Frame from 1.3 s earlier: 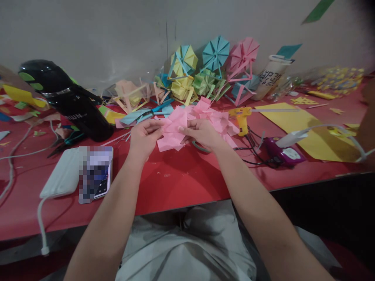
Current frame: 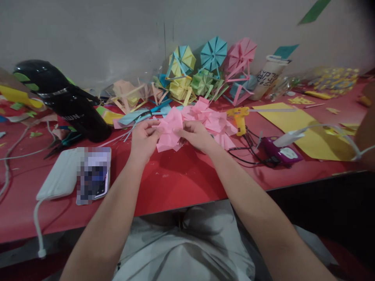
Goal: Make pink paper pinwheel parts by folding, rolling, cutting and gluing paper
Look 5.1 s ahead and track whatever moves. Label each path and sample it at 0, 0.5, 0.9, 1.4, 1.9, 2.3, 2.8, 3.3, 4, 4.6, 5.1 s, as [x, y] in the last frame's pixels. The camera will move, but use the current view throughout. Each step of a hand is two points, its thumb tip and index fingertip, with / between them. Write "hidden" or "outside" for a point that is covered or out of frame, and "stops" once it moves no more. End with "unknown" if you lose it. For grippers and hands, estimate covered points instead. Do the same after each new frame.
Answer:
pink folded paper pinwheel: [171, 130] [171, 130] [171, 130] [174, 131] [170, 135] [170, 136] [170, 136] [170, 136] [166, 138] [166, 136] [169, 134]
left hand: [165, 129]/[161, 124] [171, 131]/[165, 124] [166, 129]/[165, 124] [169, 136]/[170, 131] [163, 136]/[169, 133] [171, 134]/[168, 131] [169, 136]/[170, 128] [171, 133]/[170, 129] [167, 132]/[165, 128] [164, 127]/[160, 123] [163, 126]/[158, 122]
right hand: [169, 130]/[179, 136] [169, 130]/[174, 135] [171, 125]/[180, 136] [179, 116]/[184, 129] [171, 130]/[175, 135] [172, 132]/[177, 138] [171, 130]/[174, 134] [173, 133]/[173, 136] [168, 133]/[164, 134] [163, 136]/[160, 136] [168, 129]/[174, 133]

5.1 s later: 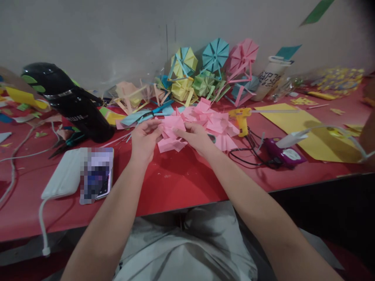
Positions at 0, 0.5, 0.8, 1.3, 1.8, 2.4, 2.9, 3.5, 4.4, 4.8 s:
left hand: [165, 127]/[161, 122] [163, 129]/[159, 124] [165, 133]/[162, 127] [174, 145]/[175, 133] unknown
right hand: [171, 129]/[176, 134] [174, 130]/[185, 135] [176, 129]/[183, 134] [180, 125]/[178, 123] [173, 130]/[172, 125] [173, 131]/[174, 129] [174, 130]/[177, 134] [171, 133]/[173, 138] [171, 130]/[182, 139] [172, 130]/[181, 137]

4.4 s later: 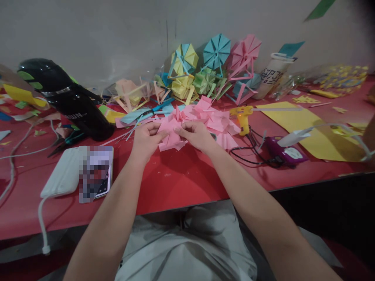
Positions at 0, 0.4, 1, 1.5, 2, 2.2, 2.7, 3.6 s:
left hand: [173, 130]/[168, 128] [168, 125]/[165, 127] [165, 123]/[163, 128] [169, 127]/[164, 131] [170, 137]/[169, 123] [171, 136]/[169, 123] [170, 136]/[167, 129] [173, 135]/[166, 130]
right hand: [171, 129]/[182, 138] [172, 128]/[181, 136] [173, 127]/[182, 136] [170, 131]/[181, 139] [174, 130]/[169, 124] [173, 132]/[168, 127] [172, 132]/[168, 132] [170, 130]/[179, 135]

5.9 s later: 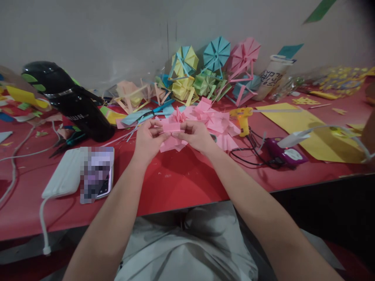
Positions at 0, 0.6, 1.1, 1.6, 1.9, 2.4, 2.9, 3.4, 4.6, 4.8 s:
pink folded paper pinwheel: [172, 136] [173, 136] [173, 138] [173, 138] [173, 139] [174, 142] stops
left hand: [172, 135]/[161, 128] [174, 134]/[166, 126] [175, 135]/[167, 129] [171, 136]/[169, 129] [172, 134]/[171, 130] [165, 144]/[171, 141] [167, 150]/[173, 149] [167, 144]/[172, 143] [166, 146]/[173, 146] [168, 149]/[173, 149]
right hand: [170, 134]/[179, 134] [173, 131]/[181, 137] [171, 133]/[182, 140] [173, 133]/[181, 140] [176, 133]/[178, 135] [180, 140]/[173, 142] [181, 149]/[176, 149] [179, 144]/[174, 145] [176, 148]/[172, 149] [179, 144]/[172, 146]

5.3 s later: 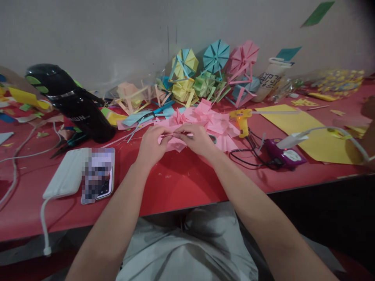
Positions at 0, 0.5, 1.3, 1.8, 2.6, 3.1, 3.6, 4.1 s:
left hand: [172, 135]/[172, 137] [171, 135]/[170, 138] [173, 135]/[173, 137] [178, 132]/[174, 133] [174, 141]/[177, 125] [174, 133]/[172, 138] [179, 140]/[173, 144] [179, 143]/[174, 145]
right hand: [176, 134]/[172, 137] [174, 134]/[174, 138] [175, 135]/[176, 136] [175, 130]/[180, 132] [176, 135]/[181, 141] [174, 135]/[175, 140] [175, 137]/[174, 142] [174, 138]/[177, 143]

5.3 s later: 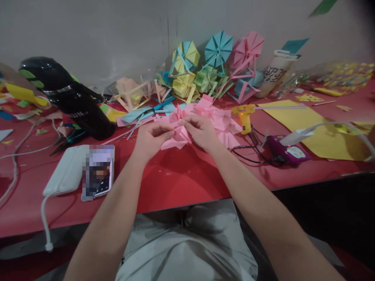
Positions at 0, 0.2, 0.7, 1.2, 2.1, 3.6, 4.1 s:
left hand: [178, 134]/[174, 132] [170, 130]/[169, 127] [173, 130]/[171, 129] [172, 131]/[172, 131] [173, 124]/[172, 126] [171, 125]/[167, 130] [176, 133]/[171, 133]
right hand: [178, 120]/[179, 128] [178, 119]/[178, 126] [175, 126]/[178, 129] [172, 130]/[177, 129] [174, 129]/[172, 127] [174, 126]/[183, 135] [175, 133]/[175, 131]

